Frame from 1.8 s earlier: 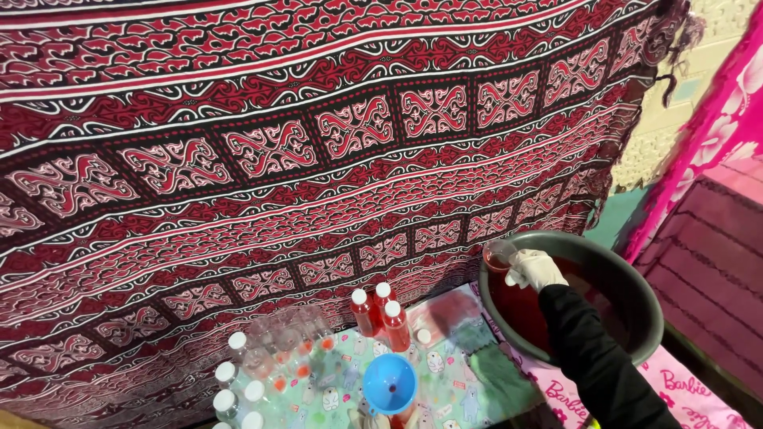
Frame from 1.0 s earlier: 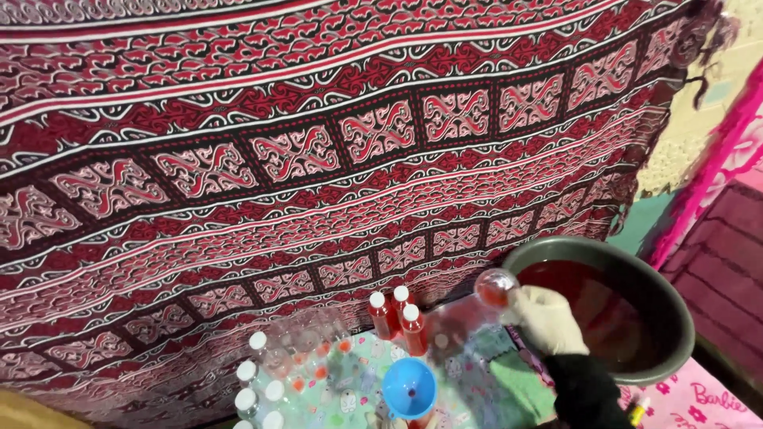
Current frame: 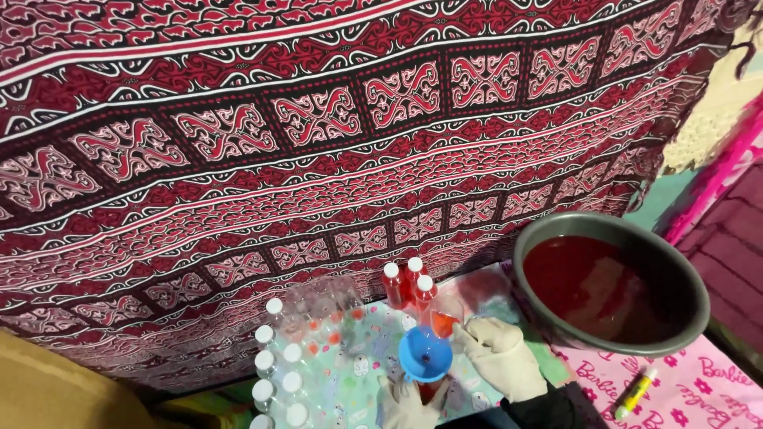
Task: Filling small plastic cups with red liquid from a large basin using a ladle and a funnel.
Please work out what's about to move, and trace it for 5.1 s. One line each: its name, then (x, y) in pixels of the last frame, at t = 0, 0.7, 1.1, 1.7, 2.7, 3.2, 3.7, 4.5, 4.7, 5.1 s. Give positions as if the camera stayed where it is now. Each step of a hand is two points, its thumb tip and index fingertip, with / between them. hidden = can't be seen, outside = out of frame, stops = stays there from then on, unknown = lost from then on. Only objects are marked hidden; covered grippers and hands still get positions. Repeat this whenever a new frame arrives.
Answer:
small clear plastic measuring cup (ladle): (441, 317) (444, 314) (444, 314) (437, 315) (425, 320) (417, 319) (409, 317) (405, 307) (405, 303) (407, 297)
left hand: (448, 381)/(414, 371) (448, 382)/(421, 388) (448, 382)/(422, 387) (445, 377)/(416, 373) (444, 380)/(417, 366) (446, 383)/(428, 372) (449, 385)/(424, 372) (452, 385)/(422, 377) stops
right hand: (460, 334)/(475, 351) (461, 331)/(474, 344) (461, 331)/(477, 347) (454, 332)/(474, 347) (440, 337)/(459, 350) (434, 338)/(452, 350) (425, 335)/(445, 348) (420, 323)/(439, 338) (420, 320)/(440, 334) (422, 312)/(444, 326)

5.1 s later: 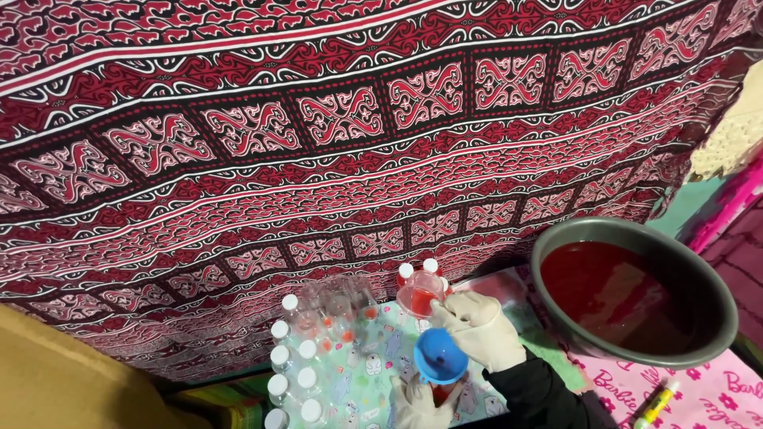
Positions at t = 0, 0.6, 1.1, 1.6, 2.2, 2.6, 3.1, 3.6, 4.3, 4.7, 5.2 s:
small clear plastic measuring cup (ladle): (421, 294) (429, 285) (438, 281) (446, 280) (456, 280) (459, 277) (462, 278) (463, 280) (465, 287) (455, 296) (442, 303)
right hand: (436, 310)/(458, 325) (443, 303)/(463, 317) (453, 300)/(467, 316) (461, 298)/(479, 315) (472, 299)/(484, 311) (474, 297)/(487, 311) (476, 299)/(493, 316) (478, 301)/(498, 319) (482, 309)/(503, 328) (476, 317)/(493, 334) (461, 324)/(478, 338)

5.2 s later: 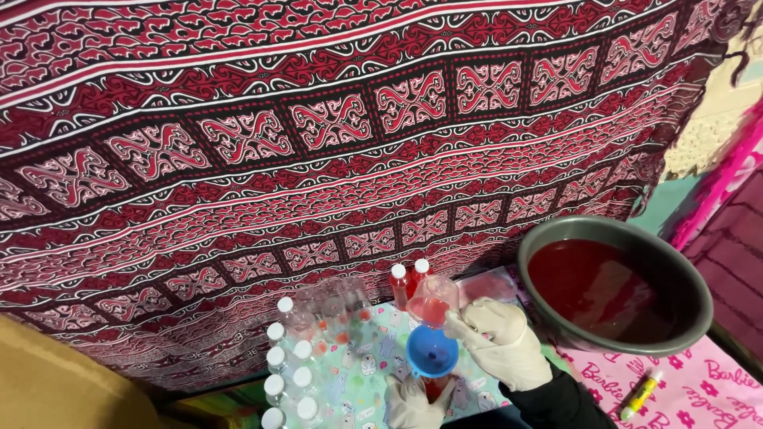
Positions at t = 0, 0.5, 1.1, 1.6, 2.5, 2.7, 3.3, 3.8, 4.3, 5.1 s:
small clear plastic measuring cup (ladle): (433, 302) (420, 304) (412, 306) (408, 301) (408, 286) (412, 283) (426, 277) (438, 273) (450, 273) (455, 274)
right hand: (451, 322)/(468, 335) (438, 325)/(460, 338) (429, 322)/(450, 337) (425, 317)/(447, 332) (427, 305)/(437, 312) (429, 301)/(447, 312) (442, 300)/(458, 308) (452, 298)/(470, 305) (466, 295)/(482, 306) (472, 297)/(489, 309)

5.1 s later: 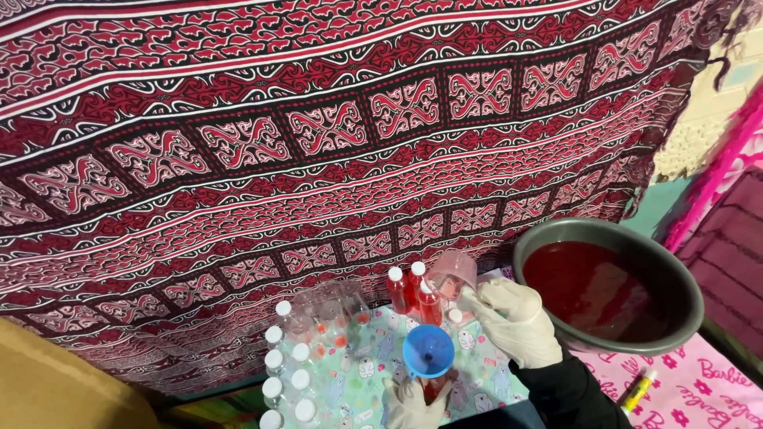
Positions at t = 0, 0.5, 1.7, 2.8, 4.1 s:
small clear plastic measuring cup (ladle): (451, 276) (450, 281) (435, 298) (412, 300) hidden
left hand: (448, 384)/(432, 374) (449, 383)/(428, 384) (451, 386)/(425, 388) (453, 387)/(417, 380) unknown
right hand: (467, 299)/(485, 310) (464, 305)/(490, 317) (453, 319)/(470, 327) (428, 320)/(444, 328) unknown

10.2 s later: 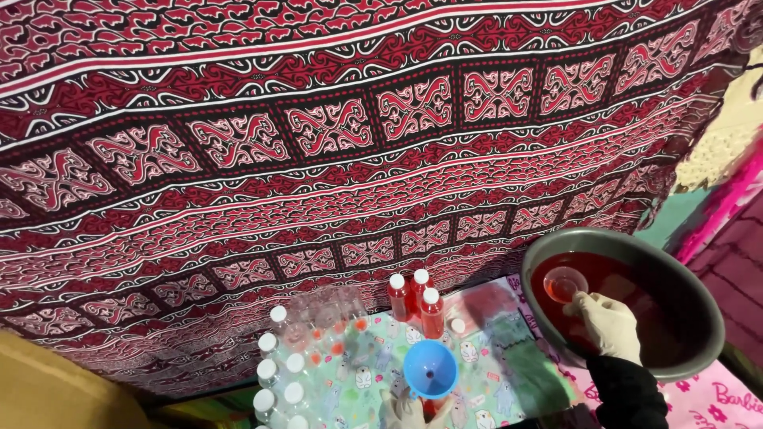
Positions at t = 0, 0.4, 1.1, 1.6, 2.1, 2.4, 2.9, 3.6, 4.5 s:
small clear plastic measuring cup (ladle): (565, 286) (565, 287) (565, 279) (457, 332) (448, 334) (450, 332) (451, 331) (439, 341) (426, 344)
right hand: (580, 300)/(569, 313) (579, 299)/(568, 313) (576, 295)/(568, 311) (477, 353)/(486, 368) (465, 356)/(478, 367) (465, 354)/(478, 364) (466, 353)/(481, 365) (458, 358)/(471, 371) (443, 360)/(459, 374)

